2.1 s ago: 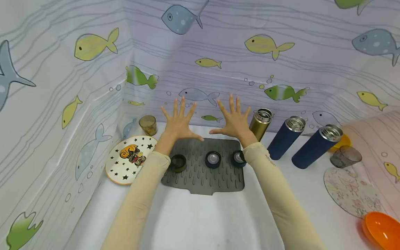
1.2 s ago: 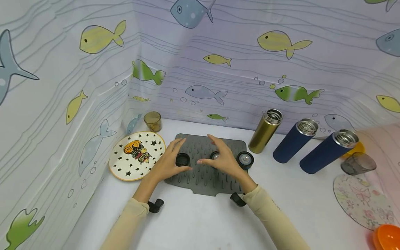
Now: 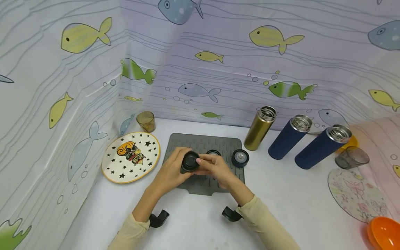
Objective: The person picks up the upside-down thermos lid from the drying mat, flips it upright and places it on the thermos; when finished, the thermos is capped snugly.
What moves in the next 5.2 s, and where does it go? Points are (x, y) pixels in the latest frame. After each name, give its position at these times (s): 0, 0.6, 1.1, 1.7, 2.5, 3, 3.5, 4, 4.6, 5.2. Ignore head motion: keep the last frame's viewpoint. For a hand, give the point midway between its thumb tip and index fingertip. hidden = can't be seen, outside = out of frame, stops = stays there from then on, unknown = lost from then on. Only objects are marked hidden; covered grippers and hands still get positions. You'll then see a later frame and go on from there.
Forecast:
gold thermos lid: (191, 161) (200, 160) (199, 160) (214, 143) (258, 122) (275, 138) (281, 142) stops
gold thermos: (259, 129) (259, 129) (259, 129) (259, 129) (272, 141) (269, 159) stops
left hand: (189, 162) (189, 153) (196, 160) (215, 143) (258, 122) (275, 138) (281, 144) (279, 140) stops
right hand: (192, 159) (198, 163) (202, 166) (238, 138) (267, 134) (266, 150) stops

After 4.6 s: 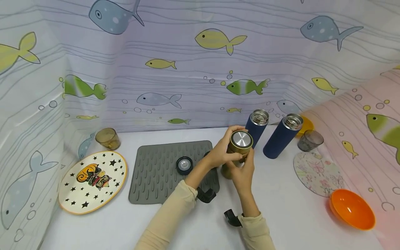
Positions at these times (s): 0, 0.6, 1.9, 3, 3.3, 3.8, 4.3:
gold thermos lid: (241, 142) (240, 142) (241, 142) (241, 142) (240, 142) (241, 141) (238, 119)
gold thermos: (233, 160) (233, 160) (233, 159) (234, 159) (234, 159) (234, 159) (234, 136)
left hand: (241, 141) (240, 138) (240, 137) (242, 141) (242, 144) (245, 144) (200, 148)
right hand: (231, 151) (231, 151) (232, 151) (231, 150) (231, 151) (231, 151) (229, 128)

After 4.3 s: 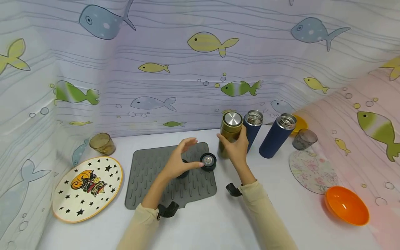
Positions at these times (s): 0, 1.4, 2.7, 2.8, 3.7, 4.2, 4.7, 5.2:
gold thermos lid: (233, 121) (224, 112) stops
blue lid with dark top: (183, 169) (191, 176) (201, 180) (202, 174) (221, 135) (234, 142) (238, 144) (239, 146)
gold thermos: (228, 138) (221, 128) stops
navy blue thermos: (251, 129) (251, 129) (251, 129) (251, 129) (244, 140) (230, 163) (232, 165) (233, 165)
left hand: (196, 151) (191, 178) (203, 180) (204, 174) (221, 135) (235, 141) (238, 145) (238, 146)
right hand: (224, 129) (193, 175) (203, 186) (210, 176) (240, 133) (228, 155) stops

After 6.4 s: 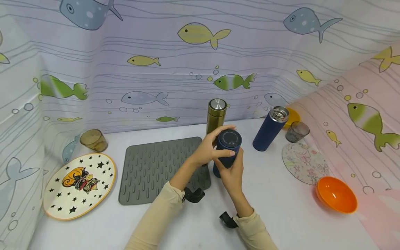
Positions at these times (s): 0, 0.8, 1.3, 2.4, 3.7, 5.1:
blue lid with dark top: (229, 140) (230, 140) (231, 140) (230, 140) (230, 140) (245, 108)
navy blue thermos: (224, 160) (225, 160) (225, 160) (225, 159) (225, 159) (239, 124)
left hand: (230, 138) (232, 137) (229, 138) (230, 136) (234, 140) (199, 149)
right hand: (220, 150) (221, 151) (221, 150) (221, 150) (221, 151) (236, 117)

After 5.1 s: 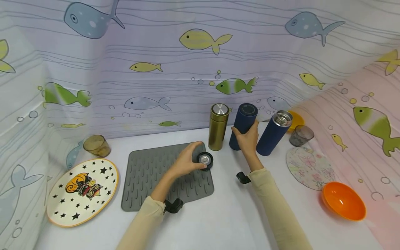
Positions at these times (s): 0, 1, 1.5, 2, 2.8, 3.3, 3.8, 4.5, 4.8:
blue lid with silver top: (204, 160) (204, 171) (207, 169) (206, 173) (208, 156) (228, 135) (229, 136) (238, 146) (238, 146)
navy blue thermos: (273, 134) (273, 134) (273, 134) (273, 134) (273, 134) (273, 133) (249, 150) (231, 166) (231, 166)
left hand: (201, 154) (203, 171) (200, 167) (204, 172) (210, 157) (230, 136) (231, 138) (239, 146) (238, 146)
right hand: (238, 121) (205, 169) (206, 174) (208, 178) (254, 139) (275, 125) (247, 144) (229, 159) (229, 159)

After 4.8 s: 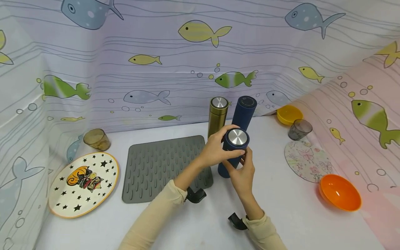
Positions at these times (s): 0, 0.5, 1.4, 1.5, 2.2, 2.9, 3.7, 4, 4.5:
blue lid with silver top: (237, 139) (237, 139) (237, 140) (237, 140) (237, 140) (236, 140) (236, 140) (236, 139) (264, 124)
navy blue thermos: (230, 159) (230, 160) (230, 160) (230, 160) (230, 160) (230, 160) (230, 161) (229, 159) (255, 141)
left hand: (237, 139) (238, 137) (237, 137) (238, 137) (239, 138) (239, 139) (240, 139) (241, 145) (227, 142)
right hand: (228, 152) (228, 152) (228, 152) (228, 152) (228, 152) (228, 152) (226, 152) (227, 152) (252, 135)

